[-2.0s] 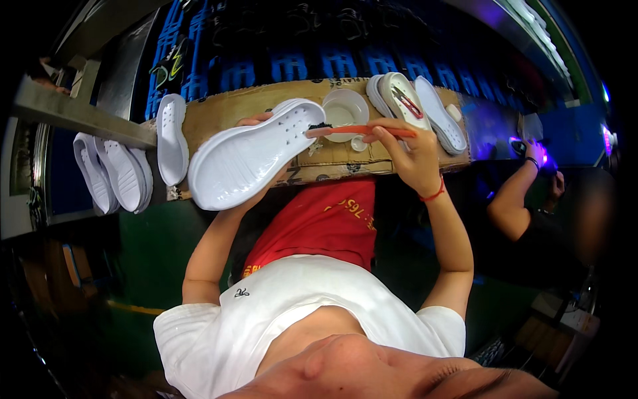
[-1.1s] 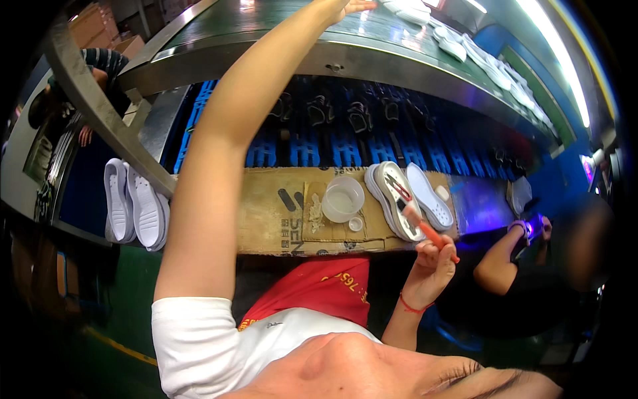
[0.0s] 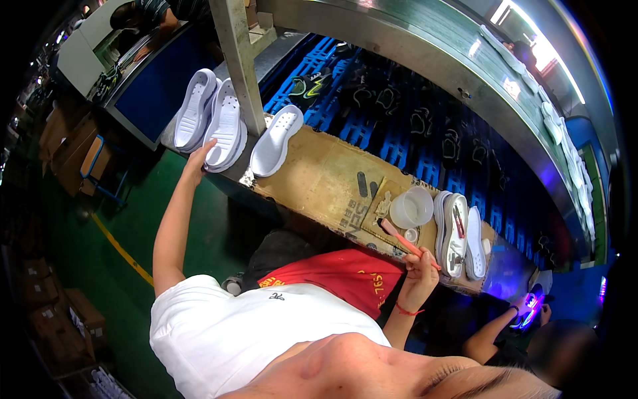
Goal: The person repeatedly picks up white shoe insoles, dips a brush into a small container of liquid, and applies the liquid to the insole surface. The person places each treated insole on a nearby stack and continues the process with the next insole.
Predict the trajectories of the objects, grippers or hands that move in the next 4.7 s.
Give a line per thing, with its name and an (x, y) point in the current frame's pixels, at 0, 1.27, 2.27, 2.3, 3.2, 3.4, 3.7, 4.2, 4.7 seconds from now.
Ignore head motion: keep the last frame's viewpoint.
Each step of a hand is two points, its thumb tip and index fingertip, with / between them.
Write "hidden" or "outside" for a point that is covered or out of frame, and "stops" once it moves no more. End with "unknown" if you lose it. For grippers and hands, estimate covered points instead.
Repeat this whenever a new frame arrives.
orange-handled brush: (408, 244) (397, 245) (364, 221) (361, 221) (329, 238) (336, 233) (353, 229) (358, 179) (352, 181)
stack of white shoe soles: (226, 128) (259, 159) (333, 165) (333, 165) (330, 167) (333, 168) (342, 168) (342, 169) (339, 165)
left hand: (215, 142)/(211, 146) (237, 194)/(240, 184) (317, 172)/(314, 154) (319, 169)/(315, 153) (320, 161)/(319, 153) (324, 167)/(320, 159) (332, 167)/(329, 158) (330, 168)/(323, 143) (323, 167)/(324, 150)
right hand: (429, 254)/(420, 246) (419, 251)/(412, 243) (368, 184)/(360, 181) (361, 183)/(356, 178) (331, 195)/(337, 177) (341, 192)/(344, 178) (352, 185)/(354, 173) (350, 177)/(360, 163) (342, 178)/(354, 165)

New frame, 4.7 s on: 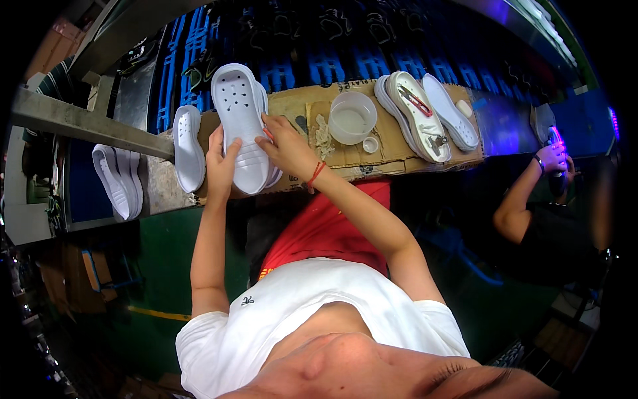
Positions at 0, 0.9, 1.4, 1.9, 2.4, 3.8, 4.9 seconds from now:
orange-handled brush: (271, 135) (395, 104) (381, 106) (360, 110) (323, 95) (279, 133) (445, 165)
white shoe sole: hidden (265, 135) (258, 124) (287, 168) (300, 164) (260, 166) (314, 7)
left hand: (238, 141)/(230, 123) (248, 104)/(263, 97) (240, 146)/(257, 129) (257, 176)/(293, 169) (271, 161)/(308, 168) (301, 173)/(276, 130) (310, 37)/(323, 8)
right hand: (259, 140)/(264, 117) (413, 89)/(396, 100) (385, 103)/(382, 102) (374, 98)/(362, 101) (327, 107)/(319, 100) (285, 140)/(277, 131) (459, 175)/(454, 159)

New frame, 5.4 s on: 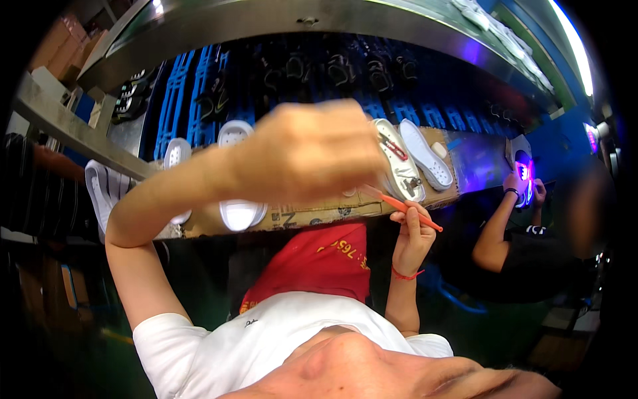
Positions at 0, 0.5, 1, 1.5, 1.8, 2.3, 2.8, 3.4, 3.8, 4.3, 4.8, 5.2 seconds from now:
orange-handled brush: (403, 207) (388, 209) (364, 198) (386, 202) (375, 187) (358, 152) (361, 155) (316, 151) (355, 134) (347, 176) (324, 196) (253, 168)
white shoe sole: (177, 160) (177, 160) (177, 160) (177, 160) (175, 185) (185, 185) (239, 175) (281, 212) (286, 200) (265, 185) (256, 203) (238, 207)
left hand: (362, 182)/(372, 167) (332, 344)/(391, 313) (400, 261)/(425, 240) (187, 114)/(200, 102) (180, 174)/(188, 170) (163, 167)/(171, 156) (225, 199)/(245, 178) (260, 212)/(291, 220) (262, 209)/(293, 205) (275, 212)/(267, 167) (284, 210)/(265, 167) (273, 211)/(251, 171)
right hand: (413, 210)/(407, 200) (405, 214)/(398, 204) (394, 211)/(389, 202) (399, 205)/(391, 197) (384, 188)/(378, 182) (364, 149)/(360, 147) (367, 148)/(362, 150) (316, 158)/(309, 150) (356, 139)/(351, 130) (348, 180)/(342, 175) (332, 193)/(323, 191) (257, 175)/(250, 168)

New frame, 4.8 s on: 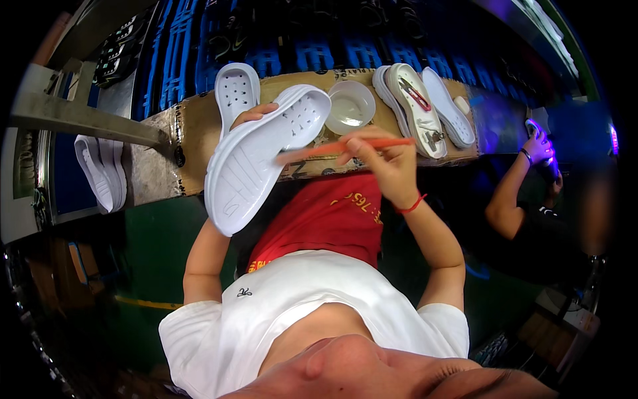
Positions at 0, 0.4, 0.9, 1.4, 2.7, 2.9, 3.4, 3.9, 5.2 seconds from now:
orange-handled brush: (344, 147) (259, 115) (371, 129) (447, 168) (380, 100) (385, 106) (316, 100) (385, 89) (277, 102)
white shoe sole: (264, 158) (242, 162) (260, 161) (359, 26) hidden hidden hidden hidden hidden
white shoe sole: hidden hidden hidden hidden (242, 102) (263, 134) (289, 160) (296, 139) (239, 136)
left hand: (296, 162)/(274, 113) (283, 162)/(257, 118) (300, 164)/(277, 116) (372, 87)/(397, 30) (230, 143)/(228, 115) (236, 144)/(272, 134) (261, 153)/(301, 163) (268, 144)/(305, 141) (276, 152)/(260, 121)
right hand: (353, 144)/(342, 141) (265, 123)/(256, 115) (378, 129)/(372, 123) (467, 183)/(453, 169) (383, 97)/(377, 97) (396, 100)/(385, 100) (318, 117)/(312, 107) (389, 94)/(384, 89) (278, 108)/(271, 102)

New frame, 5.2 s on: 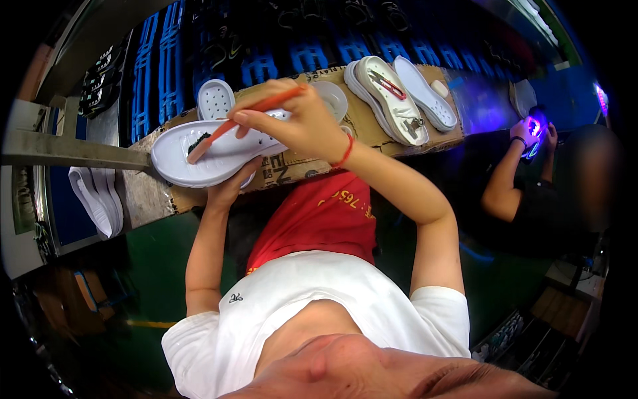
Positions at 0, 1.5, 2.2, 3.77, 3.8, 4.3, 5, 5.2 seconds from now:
orange-handled brush: (242, 116) (391, 139) (355, 146) (344, 137) (345, 137) (351, 131) (350, 90) (347, 89)
stack of white shoe soles: (97, 201) (97, 201) (103, 192) (157, 178) stops
white shoe sole: hidden hidden hidden (148, 176) (149, 173) (182, 142) (189, 147) (214, 151)
right hand: (243, 121)/(237, 117) (413, 143)/(401, 131) (373, 145)/(361, 139) (358, 134)/(346, 131) (358, 135)/(346, 131) (365, 127)/(354, 126) (353, 84)/(349, 85) (351, 83)/(348, 87)

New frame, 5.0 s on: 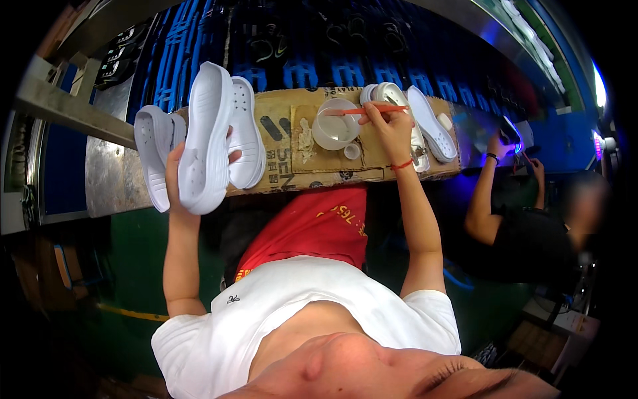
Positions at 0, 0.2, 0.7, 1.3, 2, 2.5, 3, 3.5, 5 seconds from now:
orange-handled brush: (365, 111) (362, 110) (361, 119) (340, 84) (357, 152) (294, 174) (340, 110) (311, 169) (369, 162)
white shoe sole: (205, 138) (229, 147) (268, 170) (282, 174) (251, 150) (247, 165) (242, 160) (254, 165) hidden
left hand: (181, 143)/(215, 122) (208, 156)/(242, 137) (248, 172)/(283, 172) (257, 170)/(298, 183) (272, 180)/(266, 129) (267, 188)/(248, 129) (274, 172)/(254, 130) (283, 176)/(255, 128) (152, 141)/(161, 135)
right hand: (369, 106)/(365, 107) (367, 105)/(363, 108) (375, 109)/(364, 111) (339, 94)/(331, 91) (361, 154)/(354, 148) (303, 161)/(292, 162) (345, 112)/(339, 108) (319, 165)/(310, 164) (380, 163)/(369, 157)

